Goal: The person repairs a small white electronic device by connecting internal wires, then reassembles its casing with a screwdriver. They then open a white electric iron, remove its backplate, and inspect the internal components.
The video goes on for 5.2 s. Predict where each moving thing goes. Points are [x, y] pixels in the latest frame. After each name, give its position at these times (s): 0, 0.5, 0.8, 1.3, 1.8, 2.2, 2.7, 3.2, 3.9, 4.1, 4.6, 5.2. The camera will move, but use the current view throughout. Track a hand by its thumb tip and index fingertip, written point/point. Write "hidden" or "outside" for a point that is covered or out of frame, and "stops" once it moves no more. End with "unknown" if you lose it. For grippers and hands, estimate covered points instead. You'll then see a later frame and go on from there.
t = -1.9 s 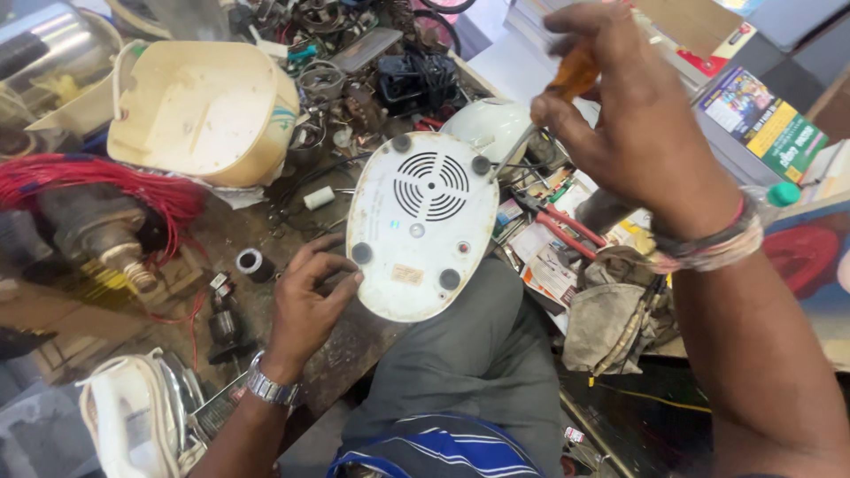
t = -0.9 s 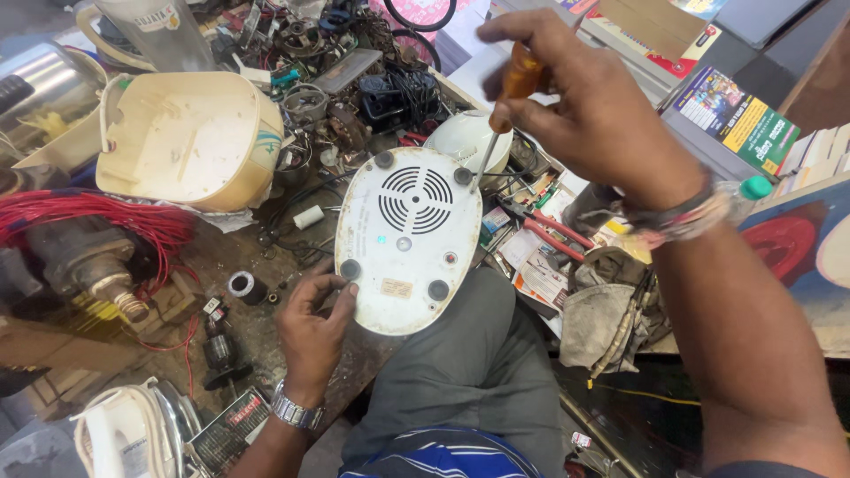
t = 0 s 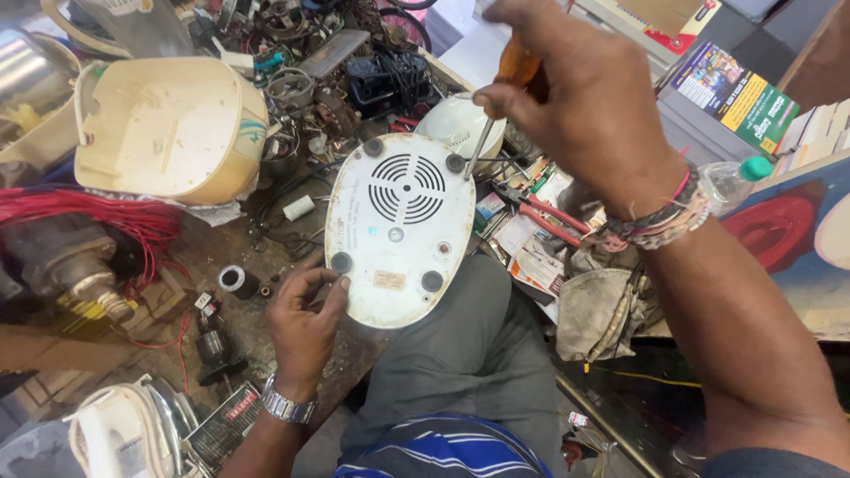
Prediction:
mixer grinder body with white oval base: [400, 231] [400, 229] [406, 222] [386, 245] [393, 249] [394, 273] [398, 252] [402, 224] [389, 254] [388, 262] [388, 259] [389, 266]
orange-handled screwdriver: [505, 90] [505, 85] [498, 85] [349, 221] [319, 222] [312, 225] [309, 197] [310, 204] [293, 206] [301, 199] [301, 194] [299, 205]
left hand: [344, 283]/[336, 273] [344, 280]/[336, 271] [352, 282]/[344, 265] [351, 278]/[346, 266] [350, 281]/[341, 268] [352, 287]/[336, 261] [350, 282]/[339, 267] [349, 281]/[338, 265] [350, 273]/[331, 241] [392, 294]/[316, 212] [394, 293]/[319, 210] [394, 296]/[339, 223]
right hand: [492, 96]/[503, 24] [485, 99]/[513, 27] [480, 76]/[507, 10] [348, 237]/[318, 144] [321, 239]/[259, 164] [304, 254]/[251, 169] [296, 223]/[238, 145] [303, 221]/[239, 156] [284, 229]/[213, 169] [281, 220]/[229, 149] [285, 225]/[240, 144] [279, 243]/[226, 165]

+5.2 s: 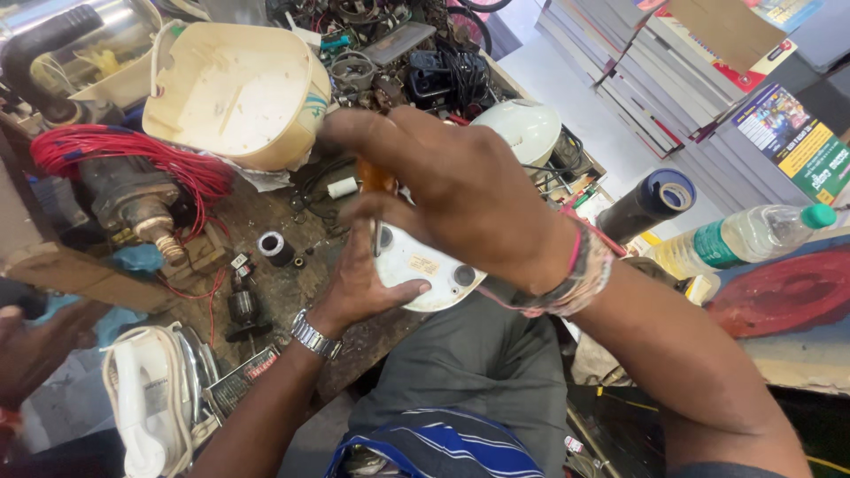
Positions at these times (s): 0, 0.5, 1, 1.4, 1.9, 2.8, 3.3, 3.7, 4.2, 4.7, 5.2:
mixer grinder body with white oval base: [425, 259] [427, 258] [433, 234] [445, 220] [443, 221] [452, 223] [454, 224] [450, 219] [448, 218] stops
orange-handled screwdriver: [377, 183] [375, 195] [447, 171] [616, 121] [600, 129] [599, 118] [593, 124] [595, 107] [601, 106] [590, 99] [654, 122]
left hand: [426, 289]/[383, 210] [424, 286]/[375, 190] [421, 283]/[377, 188] [438, 316]/[444, 271] [435, 316]/[443, 271] [450, 323]/[451, 279] [449, 322]/[452, 277] [445, 315]/[450, 272] [442, 311]/[446, 270] [440, 313]/[444, 272] [431, 309]/[439, 272]
right hand: [350, 216]/[321, 134] [360, 216]/[298, 148] [415, 184]/[370, 100] [616, 125]/[639, 54] [594, 134]/[613, 62] [618, 107]/[624, 42] [607, 119]/[610, 57] [596, 98]/[617, 81] [576, 104]/[615, 76] [580, 97]/[604, 64] [633, 119]/[658, 111]

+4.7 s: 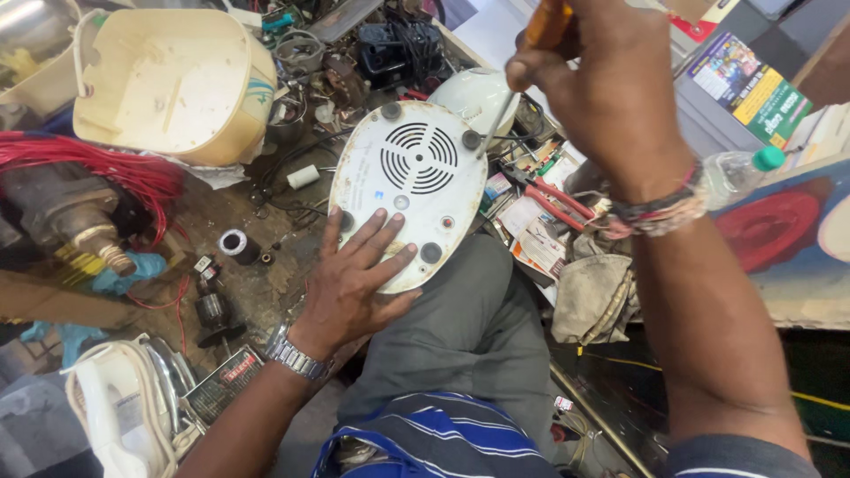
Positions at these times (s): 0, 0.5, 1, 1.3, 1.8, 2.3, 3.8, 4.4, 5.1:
mixer grinder body with white oval base: [408, 197] [411, 195] [391, 188] [378, 181] [376, 183] [379, 173] [354, 180] [310, 134] [309, 133]
orange-handled screwdriver: [531, 53] [594, 70] [573, 189] [526, 213] [508, 210] hidden [491, 225] stops
small oil bottle with red cap: hidden hidden hidden hidden hidden hidden hidden [264, 250] [431, 188]
left hand: [413, 293]/[412, 251] [403, 290]/[407, 252] [345, 290]/[361, 248] [319, 274]/[325, 223] [322, 278]/[303, 190] [338, 262]/[309, 172] [332, 165]/[320, 158] [295, 261]/[259, 246] [407, 276]/[395, 242]
right hand: [524, 54]/[544, 15] [579, 72]/[602, 61] [552, 222]/[544, 215] [504, 246]/[488, 233] [498, 232]/[488, 212] [464, 184]/[448, 172] [396, 259]/[426, 209] [358, 229]/[387, 171] [441, 219]/[452, 200]

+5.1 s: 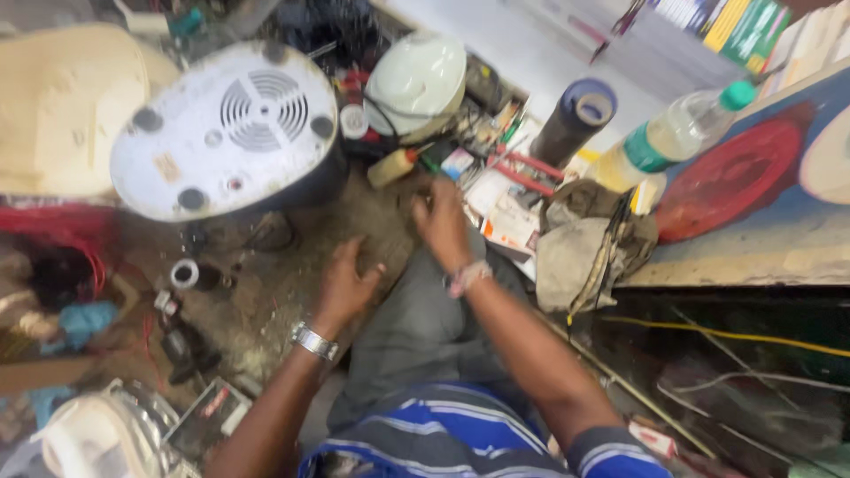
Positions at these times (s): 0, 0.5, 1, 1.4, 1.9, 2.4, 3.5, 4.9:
small oil bottle with red cap: [392, 167] [387, 181] [391, 188] [480, 138] [438, 145] stops
small black printed box: [210, 422] [210, 422] [244, 412] [243, 412] [231, 408] [208, 423] [481, 310] [490, 280]
left hand: [384, 262]/[365, 230] [292, 359]/[296, 327] [224, 424]/[245, 372] [236, 414]/[245, 381] [269, 425]/[256, 362] [281, 449]/[251, 368] [462, 350]/[451, 294] [331, 281]/[285, 258]
right hand: [409, 198]/[416, 176] [403, 184]/[403, 164] [397, 192]/[397, 182] [490, 141]/[490, 124] [465, 141]/[477, 100] [376, 267]/[363, 245] [518, 317]/[494, 293] [496, 278]/[486, 269]

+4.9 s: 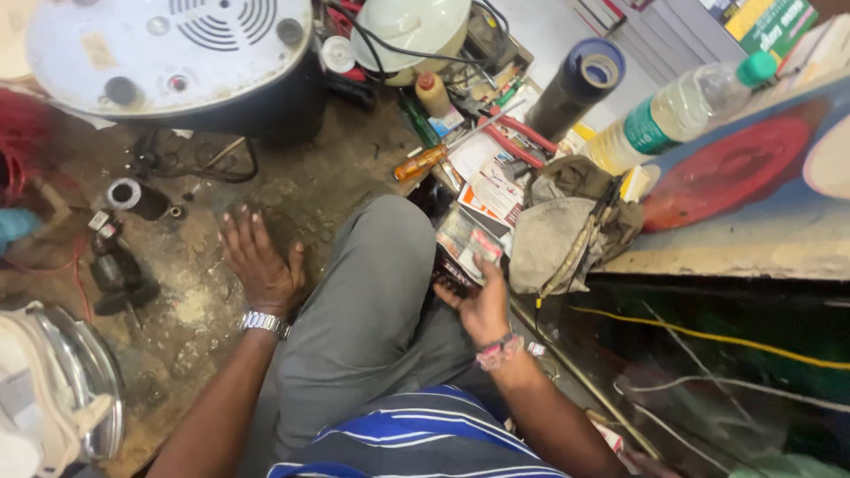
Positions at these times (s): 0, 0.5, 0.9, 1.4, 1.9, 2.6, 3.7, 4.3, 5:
small black printed box: [467, 248] [443, 206] hidden hidden hidden hidden hidden hidden hidden
left hand: [304, 235]/[255, 202] [311, 236]/[255, 205] [319, 244]/[271, 209] [310, 240]/[264, 204] [302, 268]/[276, 242] [177, 240]/[173, 239] [154, 245]/[157, 246] [282, 256]/[283, 243] [264, 225]/[260, 223]
right hand: [476, 255]/[467, 246] [398, 189]/[411, 174] [405, 170]/[407, 161] [413, 182]/[403, 177] [486, 273]/[487, 257] [353, 289]/[345, 281] [347, 285]/[341, 275] [349, 280]/[341, 262] [416, 163]/[426, 144]

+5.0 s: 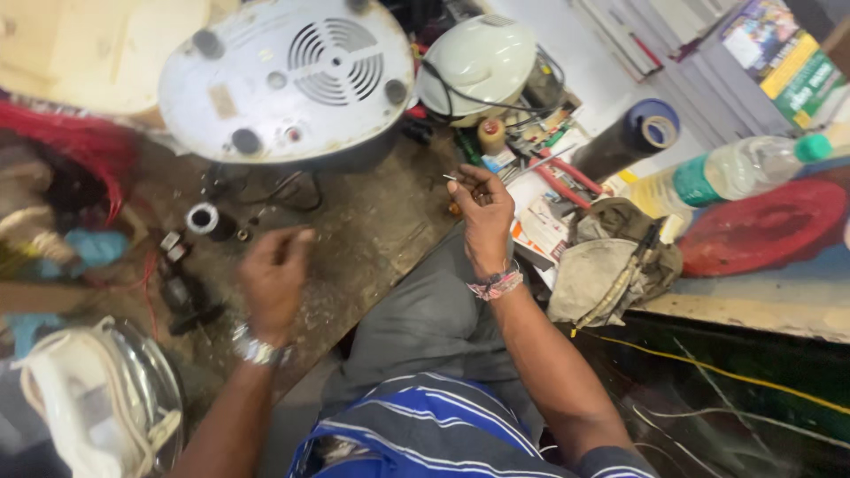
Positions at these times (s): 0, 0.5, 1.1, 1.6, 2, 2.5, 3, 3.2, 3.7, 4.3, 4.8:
mixer grinder body with white oval base: [287, 80] [292, 75] [303, 89] [302, 90] [302, 92] [309, 94] [306, 92] [305, 90] [292, 93] [280, 97] [298, 104]
orange-handled screwdriver: [511, 179] [511, 179] [511, 179] [511, 179] [511, 179] [496, 179] [508, 110] [486, 50] [266, 83] [242, 64] [216, 45]
small metal screw: [452, 178] [457, 147] [322, 171] [311, 175] hidden hidden hidden hidden [313, 171] stops
left hand: [306, 239]/[301, 236] [234, 175]/[201, 117] [318, 195]/[285, 158] [316, 196]/[279, 156] [320, 182]/[295, 166] [310, 181]/[298, 172] [312, 182]/[299, 170] [311, 176]/[308, 166] [322, 188]/[312, 156] [323, 187]/[304, 162] [323, 188]/[305, 166]
right hand: [452, 186]/[462, 167] [462, 154]/[469, 144] [328, 170]/[317, 155] [330, 185]/[304, 173] [424, 141]/[415, 102] [464, 193]/[458, 187] [529, 94]/[546, 53] [525, 22]/outside [307, 87]/outside [242, 85]/outside [219, 80]/outside

